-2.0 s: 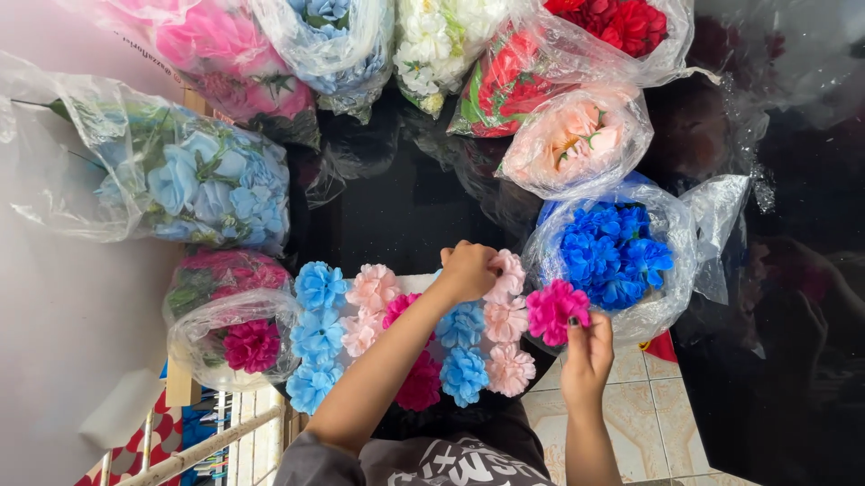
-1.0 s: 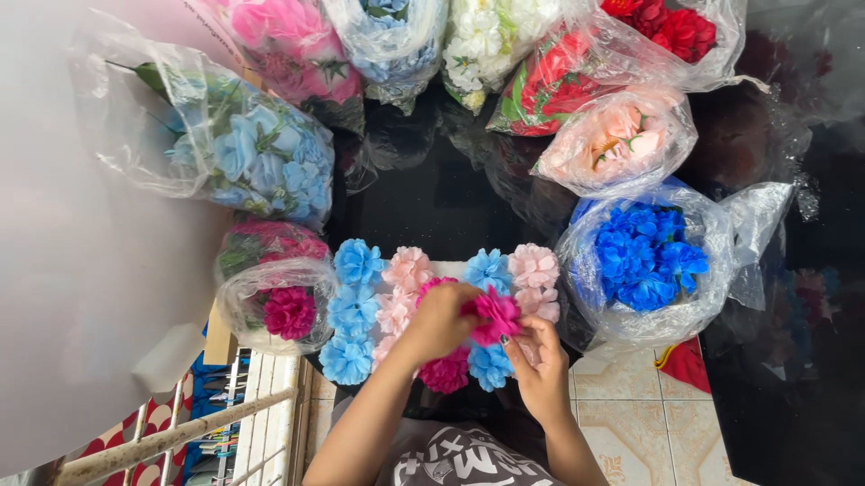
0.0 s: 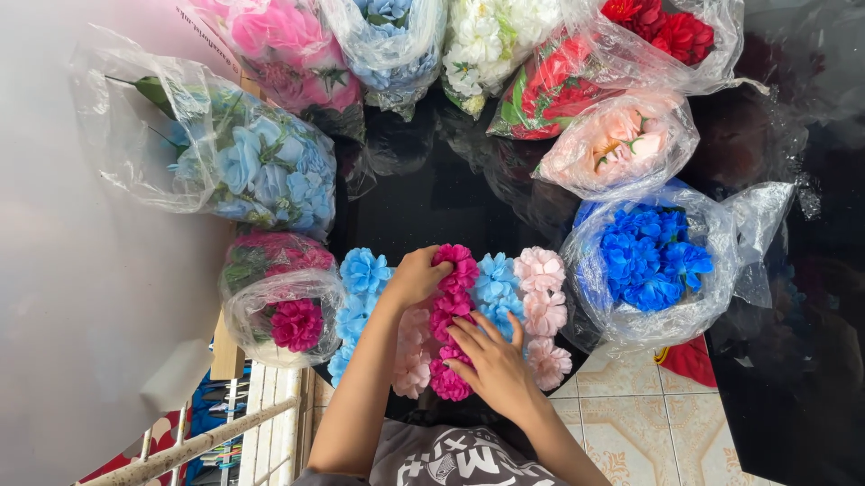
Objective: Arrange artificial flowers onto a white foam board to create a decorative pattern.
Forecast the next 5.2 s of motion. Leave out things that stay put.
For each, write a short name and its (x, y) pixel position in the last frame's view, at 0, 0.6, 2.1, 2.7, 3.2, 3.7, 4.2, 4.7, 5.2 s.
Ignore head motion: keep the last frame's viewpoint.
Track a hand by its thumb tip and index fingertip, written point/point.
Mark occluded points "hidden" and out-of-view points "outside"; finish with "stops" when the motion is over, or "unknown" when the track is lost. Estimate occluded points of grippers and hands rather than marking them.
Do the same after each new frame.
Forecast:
pale pink artificial flower: (547, 363) (547, 363) (547, 363) (547, 363) (546, 363) (581, 354) (592, 358) (535, 371) (505, 364)
light blue artificial flower: (508, 368) (508, 368) (508, 368) (508, 368) (510, 370) (541, 366) (548, 360) (565, 368) (565, 368)
left hand: (447, 267)/(447, 263) (450, 274)/(448, 270) (422, 289)/(412, 269) (517, 345)/(513, 306) (491, 361)/(495, 348) (514, 367)/(524, 348) (531, 358)/(531, 343) (517, 380)/(518, 369) (493, 362)/(497, 344)
right hand: (449, 361)/(450, 327) (446, 364)/(447, 327) (534, 349)/(535, 318) (547, 365)/(562, 332) (551, 366)/(554, 359) (594, 360)/(589, 344) (600, 356)/(606, 348) (553, 377)/(555, 363) (576, 385)/(573, 343)

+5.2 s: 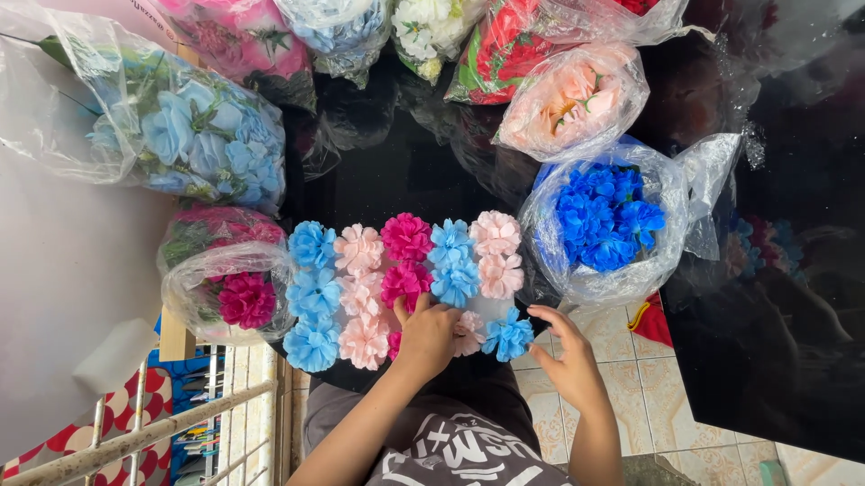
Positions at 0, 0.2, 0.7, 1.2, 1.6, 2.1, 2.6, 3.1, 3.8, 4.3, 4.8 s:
light blue artificial flower: (508, 335) (505, 333) (501, 327) (501, 329) (504, 325) (502, 305) (534, 305) (499, 288) stops
pale pink artificial flower: (500, 275) (500, 275) (500, 275) (500, 275) (500, 275) (498, 269) (493, 264) (463, 282) (501, 329) (508, 325) (449, 294)
left hand: (453, 333)/(458, 315) (452, 331)/(457, 312) (452, 329)/(454, 322) (451, 329)/(450, 324) (451, 329)/(446, 311) (490, 277)/(477, 261) (475, 262)/(473, 265) (454, 286)/(444, 288) (486, 330)/(481, 322) (492, 320)/(493, 308) (431, 310)/(439, 294)
right hand: (531, 352)/(530, 310) (511, 348)/(508, 306) (505, 323)/(513, 297) (503, 323)/(511, 298) (510, 320)/(517, 297) (509, 303)/(518, 279) (541, 306)/(553, 287) (508, 289)/(513, 268) (531, 290)/(546, 276) (510, 336)/(520, 304) (481, 296)/(479, 275)

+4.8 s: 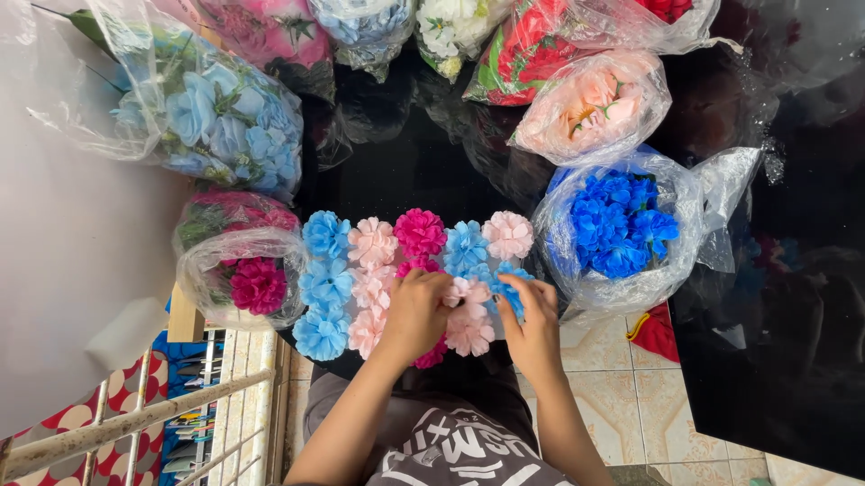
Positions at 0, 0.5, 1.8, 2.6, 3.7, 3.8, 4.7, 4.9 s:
light blue artificial flower: (465, 242) (465, 242) (465, 242) (465, 242) (488, 229) (504, 235) (512, 239) (514, 241)
pale pink artificial flower: (465, 296) (426, 286) (469, 279) stops
light blue artificial flower: (468, 271) (463, 286) (507, 326) (528, 341) stops
pale pink artificial flower: (507, 235) (507, 235) (507, 235) (507, 235) (559, 239) (574, 239) (523, 245) (480, 238)
left hand: (445, 311)/(455, 295) (404, 295)/(410, 290) (461, 283)/(456, 268) (453, 250)/(452, 239) (485, 225)/(483, 221) (501, 229)/(496, 224) (505, 255)/(508, 241) (461, 240)/(468, 225)
right hand: (497, 299)/(496, 278) (482, 283)/(483, 279) (507, 321)/(523, 306) (550, 301)/(553, 292) (570, 239)/(575, 236) (585, 242)/(587, 240) (532, 264)/(531, 259) (538, 278)/(534, 264)

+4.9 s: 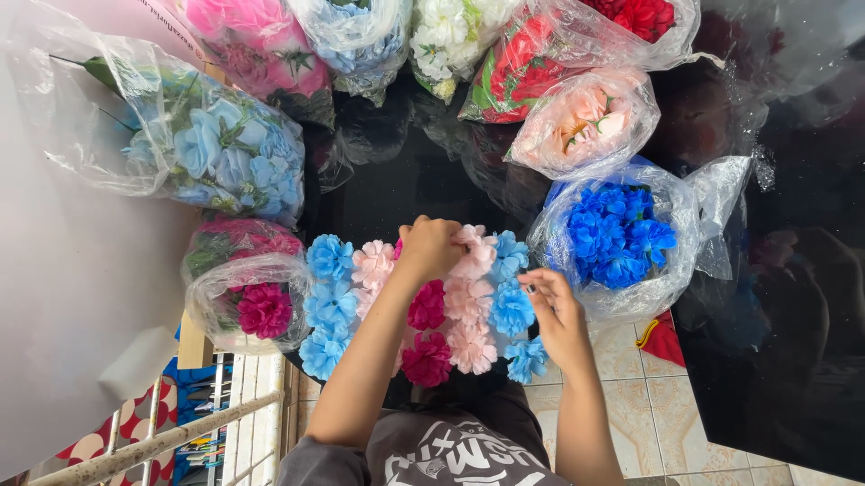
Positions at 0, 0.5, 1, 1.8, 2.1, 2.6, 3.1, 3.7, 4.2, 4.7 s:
magenta artificial flower: (403, 250) (403, 250) (426, 254) (427, 257) (431, 256) (421, 259) stops
light blue artificial flower: (526, 358) (527, 356) (517, 349) stops
left hand: (454, 254)/(461, 239) (459, 249)/(454, 256) (424, 251)/(419, 230) (415, 261)/(417, 253) (425, 258)/(423, 241) (419, 309)/(417, 301) (426, 348)/(423, 321) (424, 335)/(416, 315) (472, 361)/(479, 334) (453, 328)/(456, 296)
right hand: (530, 288)/(526, 275) (541, 382)/(524, 335) (513, 346)/(529, 335) (504, 331)/(532, 316) (518, 329)/(539, 315) (535, 347)/(547, 308) (507, 338)/(511, 299) (511, 327)/(513, 299) (519, 344)/(529, 299) (515, 304)/(510, 294)

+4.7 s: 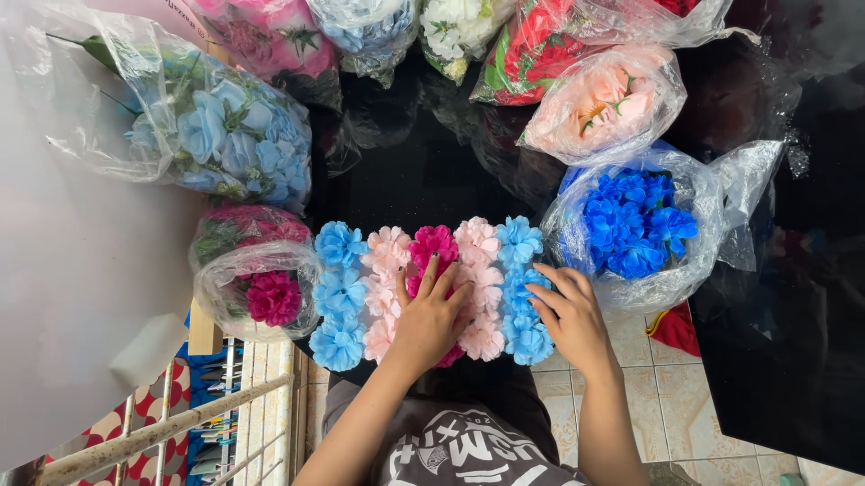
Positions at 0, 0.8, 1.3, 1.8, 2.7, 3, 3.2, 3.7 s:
light blue artificial flower: (339, 244) (339, 244) (339, 244) (339, 244) (347, 249) (359, 256) (356, 261) (354, 252)
left hand: (465, 320)/(469, 288) (363, 318)/(353, 292) (370, 324)/(354, 298) (347, 326)/(334, 302) (331, 250)/(338, 230) (347, 255)/(350, 244) (342, 262)/(351, 248) (339, 255)/(342, 236)
right hand: (531, 297)/(526, 287) (514, 346)/(538, 279) (451, 344)/(454, 292) (454, 335)/(454, 286) (405, 332)/(414, 271) (394, 330)/(404, 273) (396, 326)/(406, 274) (395, 325)/(409, 279)

